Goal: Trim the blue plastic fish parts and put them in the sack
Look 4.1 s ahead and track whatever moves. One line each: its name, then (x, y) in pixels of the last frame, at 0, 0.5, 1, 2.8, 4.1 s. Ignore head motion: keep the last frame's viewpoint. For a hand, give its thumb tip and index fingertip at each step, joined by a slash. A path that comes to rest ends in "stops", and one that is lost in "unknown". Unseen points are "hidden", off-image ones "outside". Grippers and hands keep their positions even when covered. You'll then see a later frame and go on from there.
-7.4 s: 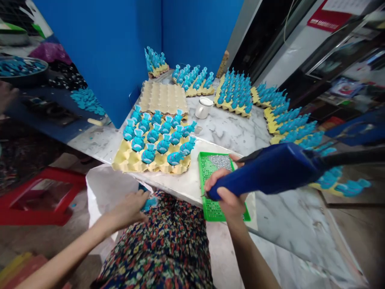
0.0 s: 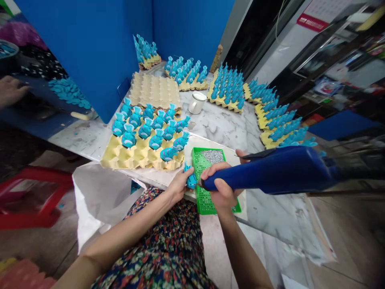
dark blue corded power tool: (269, 172) (248, 174) (236, 165) (240, 155) hidden
blue plastic fish: (190, 178) (191, 177) (190, 186) hidden hidden
blue plastic fish: (128, 137) (128, 137) (128, 137) hidden (191, 185)
left hand: (195, 167)/(193, 172) (198, 166)/(195, 170) (198, 173)/(199, 178) unknown
right hand: (216, 177)/(213, 176) (202, 179)/(201, 178) (197, 180)/(197, 179) (215, 160)/(218, 161) unknown

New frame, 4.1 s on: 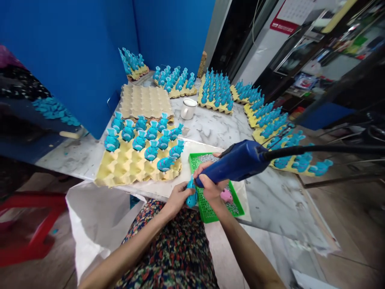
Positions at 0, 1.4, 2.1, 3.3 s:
dark blue corded power tool: hidden (254, 168) (253, 175) (237, 163)
blue plastic fish: (191, 195) (190, 188) (191, 185) (190, 192)
left hand: (195, 190)/(195, 192) (199, 181)/(193, 181) (198, 176)/(193, 178) (202, 187)/(197, 188)

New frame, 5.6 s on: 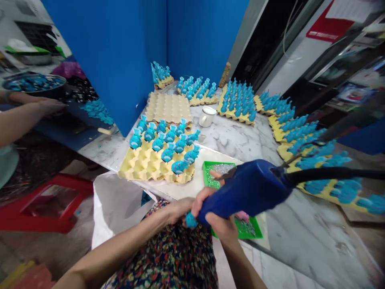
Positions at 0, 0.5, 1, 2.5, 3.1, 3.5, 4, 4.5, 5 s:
dark blue corded power tool: (247, 193) (267, 179) (261, 164) (241, 159) (250, 163) (266, 171) (248, 170) (259, 157) (242, 163)
blue plastic fish: (135, 140) (135, 140) (134, 133) (202, 195) (203, 196) (204, 196) (202, 198) (199, 197) (198, 193)
right hand: (202, 212)/(200, 206) (227, 187)/(242, 164) (234, 170)/(239, 169) (219, 166)/(224, 166) (223, 166)/(228, 166) (220, 174)/(223, 169) (212, 176)/(222, 167) (224, 167)/(225, 167) (219, 167)/(221, 170)

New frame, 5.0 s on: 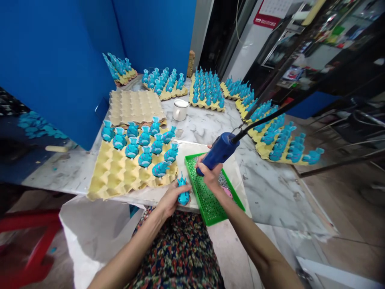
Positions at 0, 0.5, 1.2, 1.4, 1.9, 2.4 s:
dark blue corded power tool: (218, 153) (219, 153) (247, 172) (237, 172) (230, 167) (232, 171)
left hand: (193, 185)/(187, 186) (195, 182)/(189, 184) (194, 179)/(190, 180) (195, 180)/(191, 178) (200, 189)/(196, 191) (194, 183)/(191, 186)
right hand: (198, 161)/(201, 164) (199, 163)/(201, 163) (207, 184)/(210, 178) (202, 184)/(212, 170) (203, 193)/(201, 185) (207, 181)/(213, 178)

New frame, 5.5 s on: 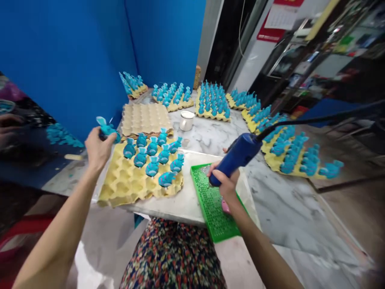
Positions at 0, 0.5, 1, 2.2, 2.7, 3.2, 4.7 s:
dark blue corded power tool: (236, 157) (224, 156) (230, 157) (220, 164) (223, 162) (230, 165) (229, 170)
blue plastic fish: (108, 131) (187, 204) (192, 200) (190, 205) (187, 199) (190, 197) (193, 202)
left hand: (116, 133)/(112, 131) (192, 201)/(193, 202) (197, 197)/(196, 200) (194, 199)/(193, 203) (195, 193)/(194, 193) (197, 190)/(193, 191) (199, 190)/(196, 193)
right hand: (213, 169)/(218, 160) (205, 165)/(209, 165) (208, 164)/(210, 164) (193, 181)/(196, 176) (204, 172)/(206, 173) (206, 173)/(208, 174) (208, 181)/(213, 178)

